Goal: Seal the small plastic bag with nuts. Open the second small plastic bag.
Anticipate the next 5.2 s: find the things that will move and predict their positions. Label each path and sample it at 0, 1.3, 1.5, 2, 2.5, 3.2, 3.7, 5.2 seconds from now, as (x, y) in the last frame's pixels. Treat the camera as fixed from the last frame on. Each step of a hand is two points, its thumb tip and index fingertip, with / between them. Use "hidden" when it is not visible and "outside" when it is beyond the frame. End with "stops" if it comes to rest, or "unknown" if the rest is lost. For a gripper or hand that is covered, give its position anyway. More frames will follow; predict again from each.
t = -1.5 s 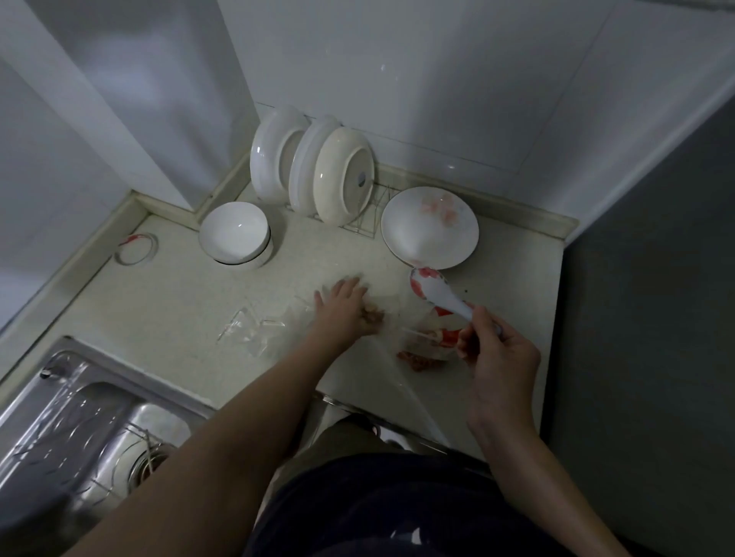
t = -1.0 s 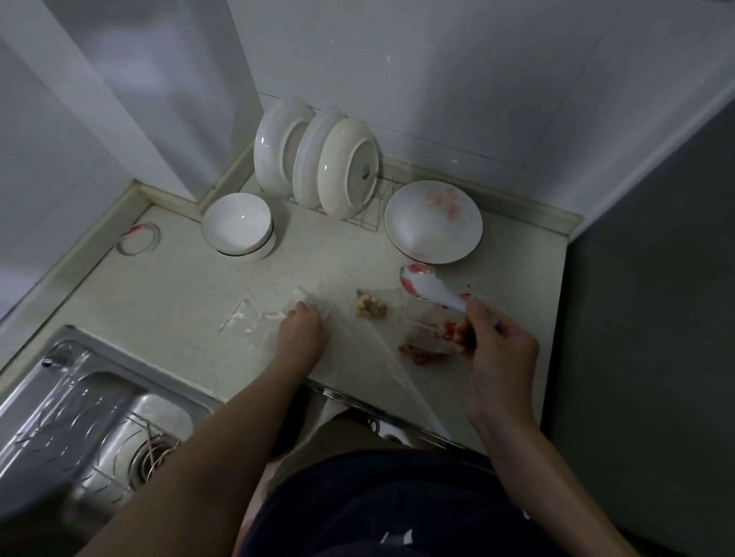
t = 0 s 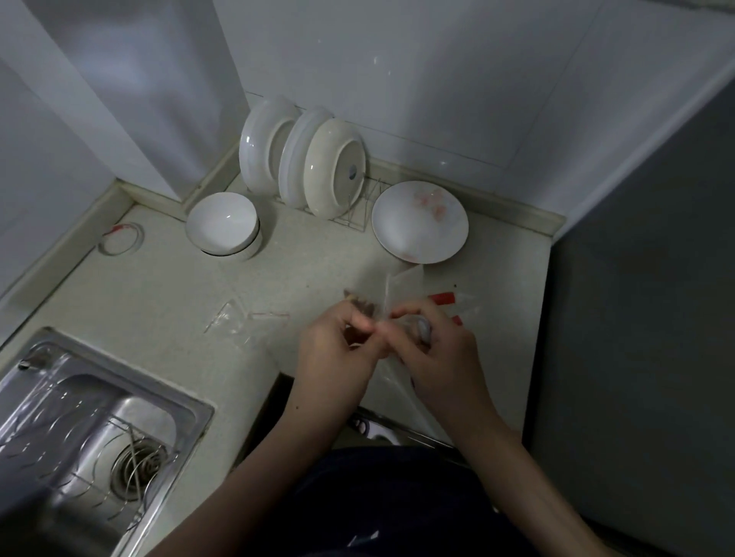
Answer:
large clear nut bag with red label: (448, 307) (448, 307) (448, 307) (448, 307) (448, 307) (448, 307) (448, 307) (412, 334)
small clear zip bag: (397, 293) (376, 306) (385, 310) (379, 317) (378, 318) (376, 328) (378, 330) (352, 343)
left hand: (386, 327)/(374, 337) (373, 321)/(381, 336) (389, 319)/(388, 343) (371, 313)/(376, 337) (373, 319)/(376, 344) (377, 325)/(365, 346) (378, 347)/(370, 317) (374, 361)/(358, 321)
right hand: (381, 320)/(387, 322) (387, 324)/(388, 315) (389, 325)/(385, 322) (388, 322)/(384, 323) (385, 324)/(387, 338) (390, 327)/(394, 336) (404, 327)/(415, 345) (435, 304)/(433, 309)

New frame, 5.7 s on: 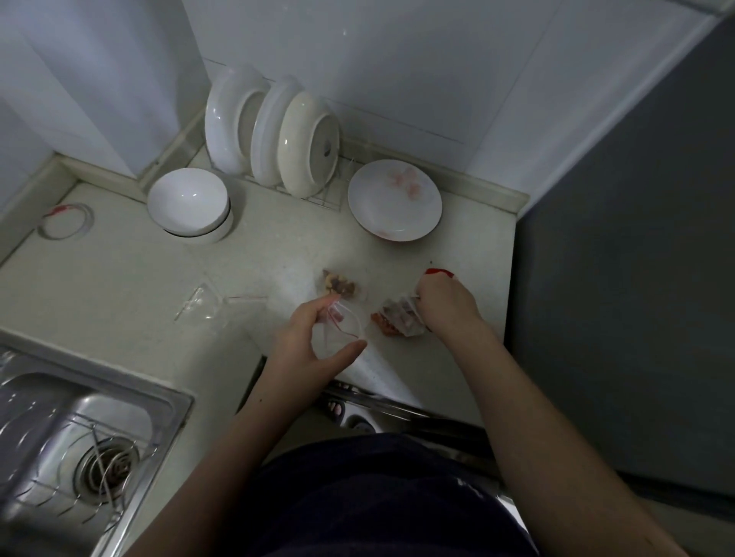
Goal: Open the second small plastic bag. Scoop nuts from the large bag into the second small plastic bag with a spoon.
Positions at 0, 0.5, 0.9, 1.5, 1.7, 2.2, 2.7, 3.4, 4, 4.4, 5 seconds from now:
white ceramic spoon with red flowers: (403, 314) (416, 316) (423, 330) (449, 313) (441, 315) (402, 329) (430, 316) (425, 298) (438, 296) (447, 298) (437, 301)
large clear nut bag with red label: (402, 312) (422, 314) (430, 331) (446, 318) (436, 319) (410, 324) (426, 318) (406, 309) (406, 308) (411, 312) (411, 312)
small clear zip bag: (341, 326) (335, 331) (339, 333) (358, 329) (357, 330) (357, 326) (345, 324) (354, 319) (358, 319) (361, 322) (372, 310)
left hand: (363, 343)/(343, 299) (357, 346)/(336, 301) (360, 350)/(341, 306) (377, 348)/(361, 306) (379, 346)/(364, 307) (374, 341)/(357, 300) (365, 339)/(349, 299) (371, 334)/(355, 293) (379, 335)/(361, 295) (379, 337)/(367, 299) (398, 324)/(381, 286)
right hand: (427, 296)/(426, 300) (443, 307)/(442, 313) (454, 326)/(455, 321) (486, 294)/(480, 305) (478, 321)/(473, 319) (418, 331)/(417, 322) (466, 313)/(459, 311) (448, 294)/(456, 300) (458, 300)/(462, 310) (470, 306)/(465, 315) (463, 310)/(461, 316)

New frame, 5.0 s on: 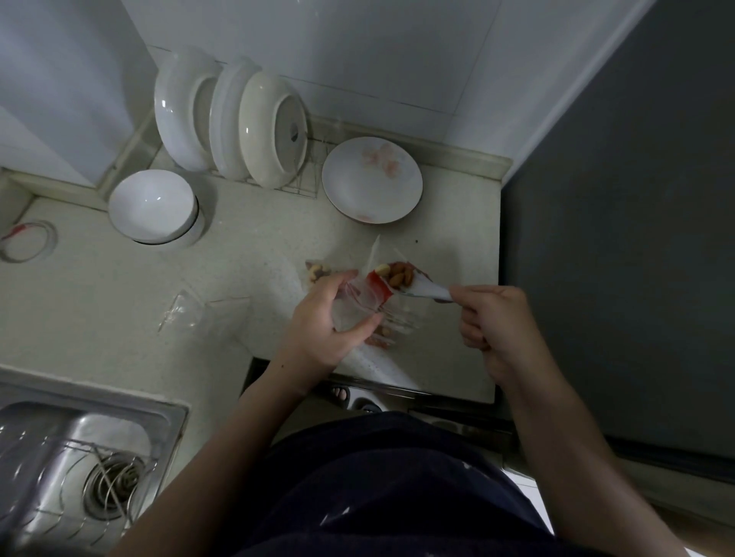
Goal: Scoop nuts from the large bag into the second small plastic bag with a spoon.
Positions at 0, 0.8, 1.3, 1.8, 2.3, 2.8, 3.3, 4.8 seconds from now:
white ceramic spoon with red flowers: (421, 286) (432, 279) (397, 285) (426, 263) (419, 283) (414, 298) (410, 310) (463, 291)
large clear nut bag with red label: (394, 303) (394, 303) (394, 303) (394, 303) (376, 306) (372, 303) (418, 307) (418, 302)
small clear zip bag: (355, 303) (356, 300) (355, 305) (340, 311) (319, 297) (304, 299) (316, 297) (350, 306)
left hand: (382, 315)/(362, 276) (380, 310)/(362, 265) (383, 314)/(367, 269) (355, 305)/(356, 288) (341, 303)/(330, 285) (324, 300)/(311, 280) (334, 303)/(324, 288) (376, 315)/(367, 287)
right hand: (449, 292)/(447, 299) (462, 285)/(455, 292) (423, 281)/(411, 286) (454, 258)/(447, 265) (399, 273)/(396, 284) (393, 287)/(393, 293) (425, 311)/(429, 310) (496, 283)/(493, 316)

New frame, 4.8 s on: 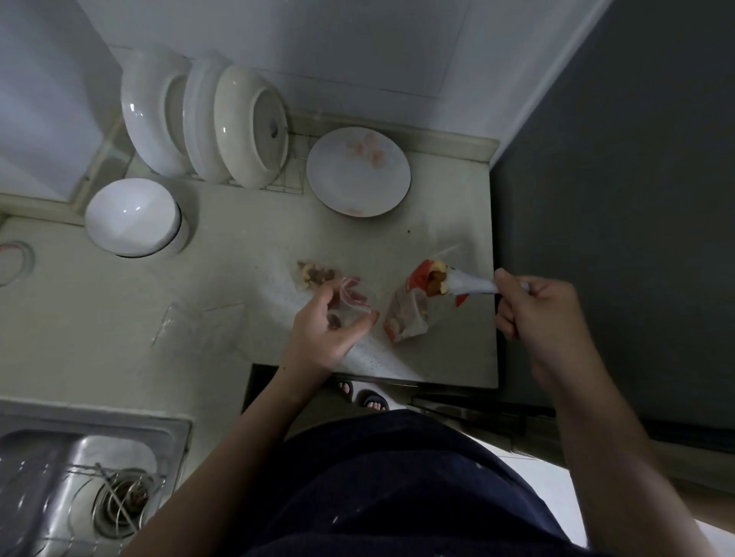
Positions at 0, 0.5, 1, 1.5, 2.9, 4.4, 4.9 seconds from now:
white ceramic spoon with red flowers: (462, 283) (459, 282) (421, 295) (403, 295) hidden (408, 277) (402, 258)
large clear nut bag with red label: (418, 299) (429, 317) (429, 317) (429, 317) (418, 310) (398, 283) (362, 274)
small clear zip bag: (348, 307) (363, 306) (366, 312) (365, 315) (369, 317) (361, 316) (358, 314)
left hand: (376, 313)/(363, 285) (388, 321)/(377, 285) (393, 325)/(377, 283) (391, 321)/(380, 281) (386, 327)/(372, 294) (381, 324)/(362, 298) (379, 322)/(356, 296)
right hand: (495, 271)/(495, 306) (499, 274)/(499, 311) (457, 278)/(471, 331) (431, 288)/(421, 288) (447, 296)/(445, 298) (432, 265)/(428, 269) (434, 246)/(431, 262)

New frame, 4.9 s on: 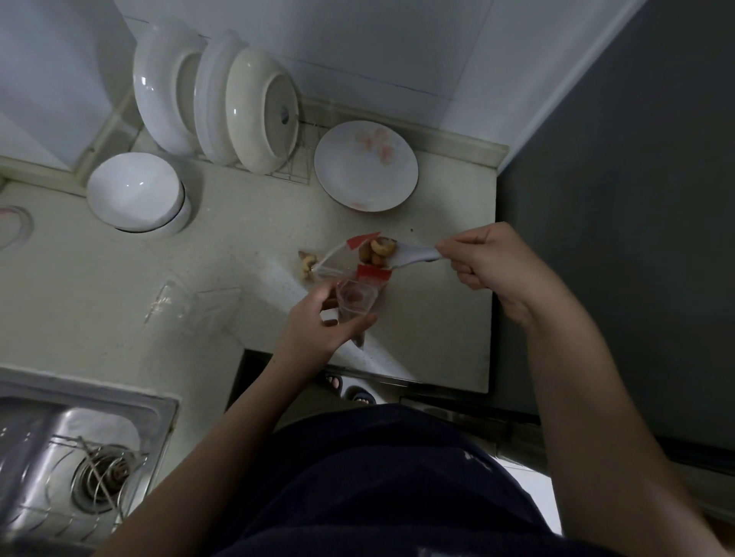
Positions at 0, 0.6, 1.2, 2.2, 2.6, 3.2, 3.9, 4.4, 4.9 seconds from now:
white ceramic spoon with red flowers: (404, 253) (390, 279) (397, 241) hidden hidden (428, 311) (455, 274) (444, 278) (441, 278)
large clear nut bag with red label: (363, 265) (359, 261) (359, 261) (348, 280) (376, 284) (432, 308) (429, 302) (414, 302) (398, 307)
small clear zip bag: (355, 306) (349, 301) (342, 297) (314, 301) (315, 304) (335, 310) (341, 310) (347, 308) (363, 301)
left hand: (376, 315)/(355, 288) (374, 309)/(353, 277) (365, 307)/(346, 281) (342, 312)/(329, 284) (345, 315)/(332, 290) (365, 319)/(350, 287) (368, 323)/(353, 289) (372, 323)/(360, 287) (383, 319)/(374, 278)
right hand: (438, 244)/(433, 259) (425, 266)/(447, 296) (432, 232)/(431, 254) (359, 266)/(366, 274) (394, 278)/(389, 285) (462, 306)/(444, 304) (482, 253)/(461, 271) (487, 265)/(465, 279) (486, 268)/(464, 274)

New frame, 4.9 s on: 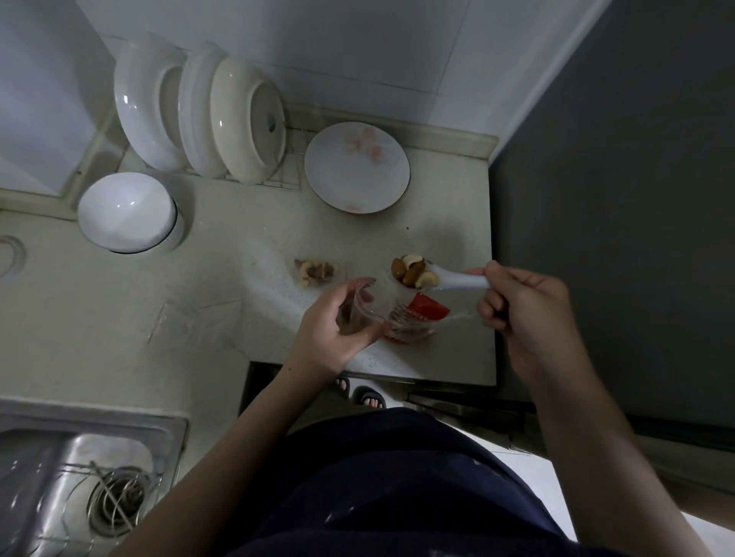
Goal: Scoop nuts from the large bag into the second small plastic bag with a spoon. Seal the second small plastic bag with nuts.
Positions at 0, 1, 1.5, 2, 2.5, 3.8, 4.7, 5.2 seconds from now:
white ceramic spoon with red flowers: (442, 278) (409, 252) (406, 252) (363, 275) (365, 287) (413, 316) (406, 320) (402, 319)
small clear zip bag: (366, 308) (329, 292) (300, 275) (286, 300) stops
small clear zip bag: (216, 323) (216, 323) (216, 323) (205, 313) (210, 290) (356, 272) (358, 308) (370, 313)
small clear zip bag: (171, 325) (171, 325) (171, 325) (171, 325) (176, 299) (184, 302) stops
left hand: (387, 323)/(375, 282) (352, 298)/(336, 278) (318, 284)/(299, 273) (238, 320)/(206, 312) (223, 301)/(223, 304) (362, 294)/(369, 308) (361, 301)/(372, 334) (365, 309)/(366, 344)
right hand: (487, 264)/(465, 272) (457, 248)/(434, 249) (451, 250)/(427, 253) (411, 263)/(388, 269) (401, 263)/(395, 272) (368, 313)/(359, 303) (371, 312)/(362, 320) (373, 314)/(389, 338)

